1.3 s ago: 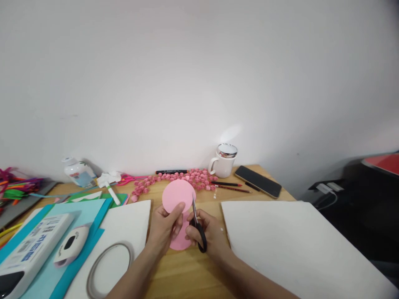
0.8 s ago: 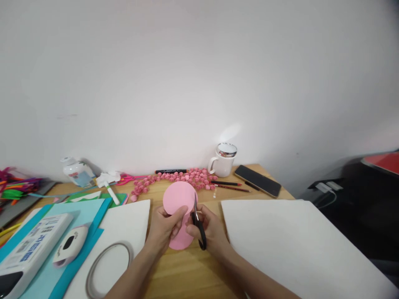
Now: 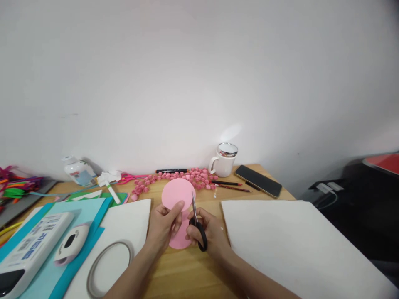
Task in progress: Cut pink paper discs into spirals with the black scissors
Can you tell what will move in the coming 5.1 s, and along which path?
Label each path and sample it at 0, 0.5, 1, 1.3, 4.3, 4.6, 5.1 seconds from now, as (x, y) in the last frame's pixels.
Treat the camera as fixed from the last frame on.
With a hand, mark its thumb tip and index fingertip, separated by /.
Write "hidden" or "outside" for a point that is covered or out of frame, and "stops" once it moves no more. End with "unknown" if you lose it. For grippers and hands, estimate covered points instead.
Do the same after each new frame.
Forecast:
pink paper disc: (178, 195) (181, 197) (180, 196) (179, 193) hidden (187, 193) (179, 200)
left hand: (184, 203)/(178, 221) (188, 206)/(175, 228) (186, 204)/(174, 223) (181, 200)/(179, 212) (196, 225)/(193, 231) (176, 200)/(175, 204) (189, 208)/(188, 219)

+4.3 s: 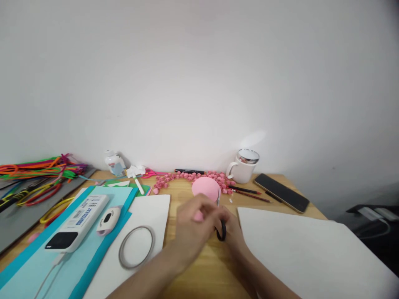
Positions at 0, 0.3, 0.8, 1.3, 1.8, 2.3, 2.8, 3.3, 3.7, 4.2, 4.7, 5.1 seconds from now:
pink paper disc: hidden (206, 191) (199, 196) stops
left hand: (216, 218)/(213, 223) (196, 195)/(194, 199) (208, 205)/(206, 214) (205, 206)/(202, 216) (204, 205)/(200, 217) (204, 205)/(199, 218) (203, 206)/(200, 217) (202, 204)/(198, 217) (204, 206)/(196, 220) (202, 203)/(196, 216) stops

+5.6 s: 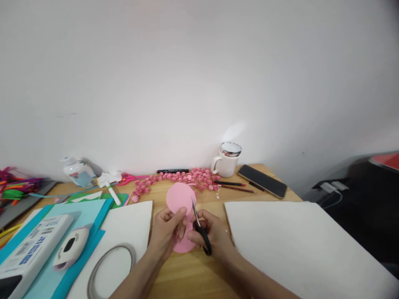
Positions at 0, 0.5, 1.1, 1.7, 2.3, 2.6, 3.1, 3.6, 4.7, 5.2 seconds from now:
right hand: (185, 239)/(193, 225) (188, 238)/(196, 222) (187, 233)/(195, 223) (188, 233)/(196, 219) (187, 232)/(196, 223) (186, 235)/(194, 224) (189, 233)/(197, 218) (188, 229)/(196, 220) (188, 235)/(195, 222) (186, 239)/(193, 224)

